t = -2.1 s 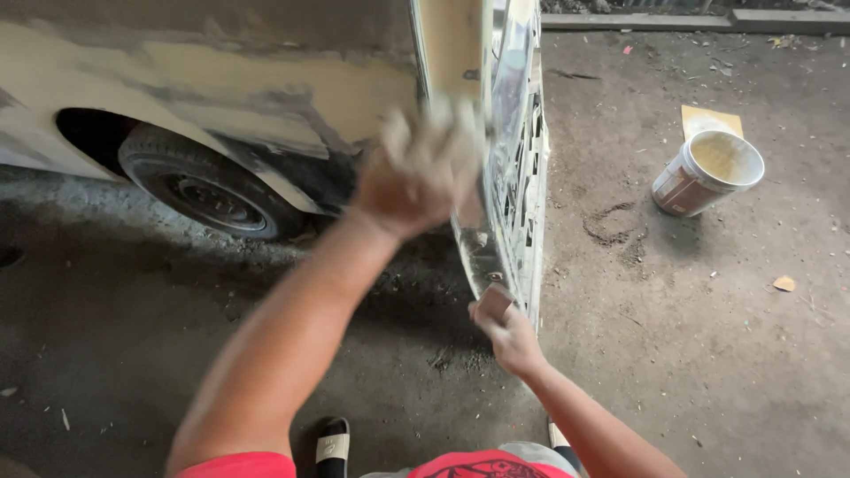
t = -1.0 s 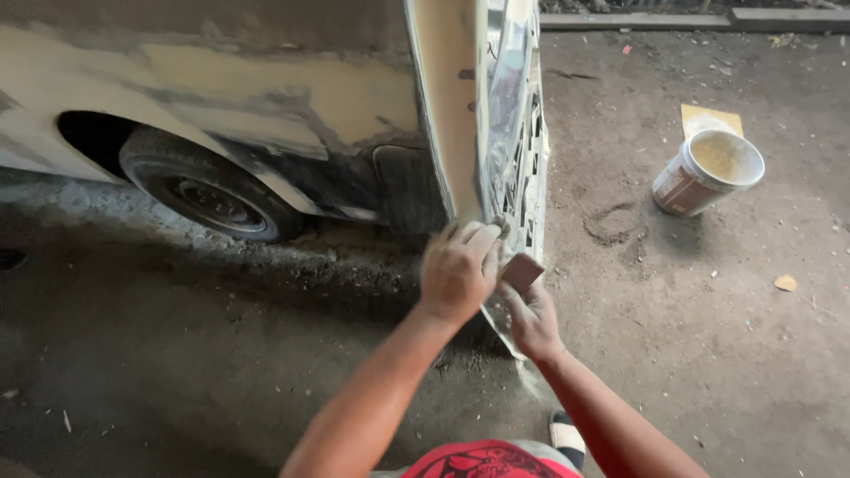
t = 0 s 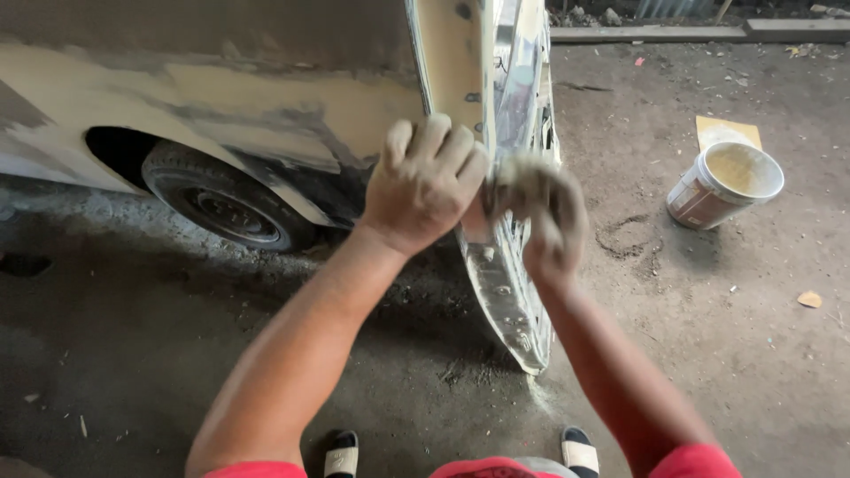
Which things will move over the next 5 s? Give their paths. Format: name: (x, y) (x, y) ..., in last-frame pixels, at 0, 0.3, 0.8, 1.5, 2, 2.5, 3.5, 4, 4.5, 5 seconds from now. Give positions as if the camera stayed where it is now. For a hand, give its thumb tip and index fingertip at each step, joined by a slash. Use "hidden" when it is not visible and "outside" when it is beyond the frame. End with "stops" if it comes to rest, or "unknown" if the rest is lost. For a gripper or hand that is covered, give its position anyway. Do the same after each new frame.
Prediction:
left hand: (474, 154)/(466, 162) (481, 194)/(471, 197) (464, 157)/(450, 177) (477, 148)/(467, 136) (481, 222)/(475, 222) (472, 224)/(466, 222) (488, 188)/(475, 161) (475, 174)/(475, 151) (482, 173)/(472, 148) (482, 204)/(475, 196)
right hand: (536, 185)/(529, 167) (504, 116)/(481, 105) (478, 131)/(475, 101) (475, 125)/(468, 101) (475, 127)/(468, 102) (468, 132)/(464, 120) (485, 126)/(468, 111) (488, 113)/(468, 101) (479, 133)/(477, 109) (475, 133)/(474, 107)

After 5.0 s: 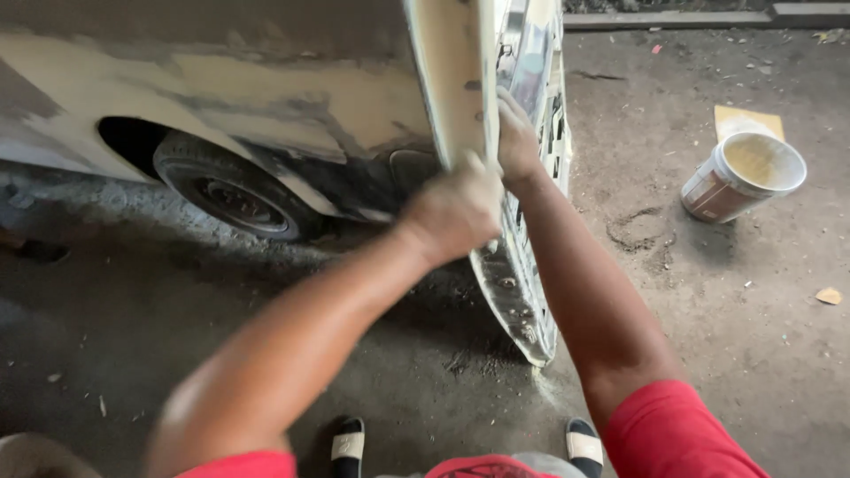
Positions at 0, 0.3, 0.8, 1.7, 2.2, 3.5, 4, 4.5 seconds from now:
reddish-brown sandpaper piece: hidden hidden hidden (472, 210) (473, 257) (453, 81) (442, 98) (432, 64)
left hand: (477, 195)/(470, 187) (420, 34)/(412, 36) (448, 62)/(429, 68) (454, 220)/(450, 220) (450, 266)/(447, 270) (453, 90)/(448, 50) (452, 111)/(440, 73) (440, 91)/(430, 50)
right hand: (473, 123)/(472, 97) (490, 105)/(475, 91) (482, 114)/(465, 111) (438, 94)/(421, 79) (453, 113)/(440, 91) (493, 86)/(467, 65) (483, 98)/(457, 76) (494, 97)/(468, 78)

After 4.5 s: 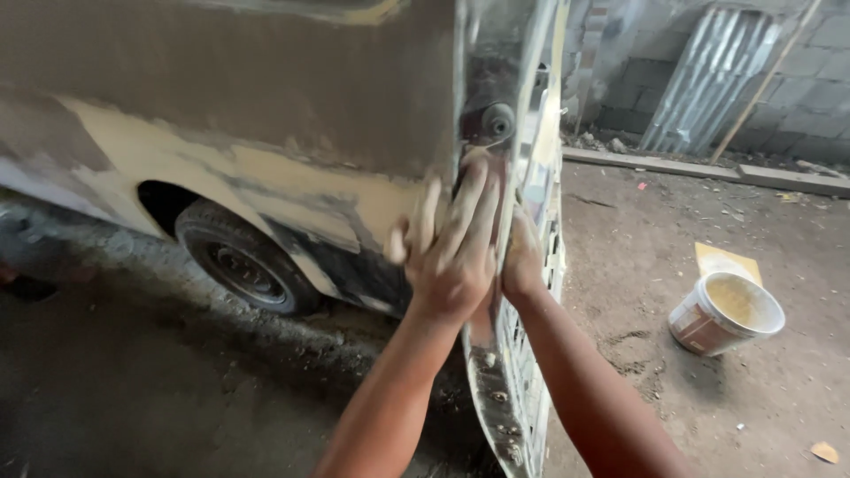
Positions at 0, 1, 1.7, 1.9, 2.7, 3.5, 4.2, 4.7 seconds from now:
right hand: (520, 208)/(496, 188) (512, 212)/(492, 188) (513, 221)/(494, 199) (502, 224)/(493, 195) (506, 224)/(492, 201) (506, 219)/(491, 193) (491, 228)/(485, 199) (514, 222)/(489, 202)

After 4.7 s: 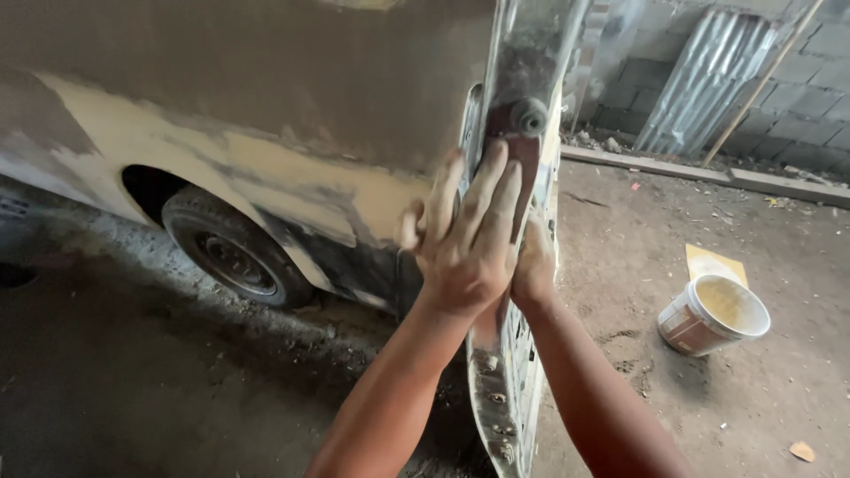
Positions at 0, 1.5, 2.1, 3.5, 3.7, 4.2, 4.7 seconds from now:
reddish-brown sandpaper piece: (521, 170) (527, 165) (523, 188) (534, 176) (525, 187) (552, 171) (559, 169)
crumpled dusty beige rag: hidden (552, 224) (542, 236) (540, 245) (540, 239) (543, 250) (543, 257)
left hand: (505, 198)/(508, 168) (515, 194)/(516, 160) (516, 197)/(518, 164) (530, 187)/(535, 167) (522, 202)/(522, 180) (528, 200)/(537, 169) (543, 198)/(547, 168)
right hand: (531, 214)/(505, 191) (540, 224)/(549, 200) (526, 237)/(544, 206) (523, 244)/(540, 213) (528, 242)/(543, 212) (523, 243)/(545, 213) (533, 243)/(545, 216)

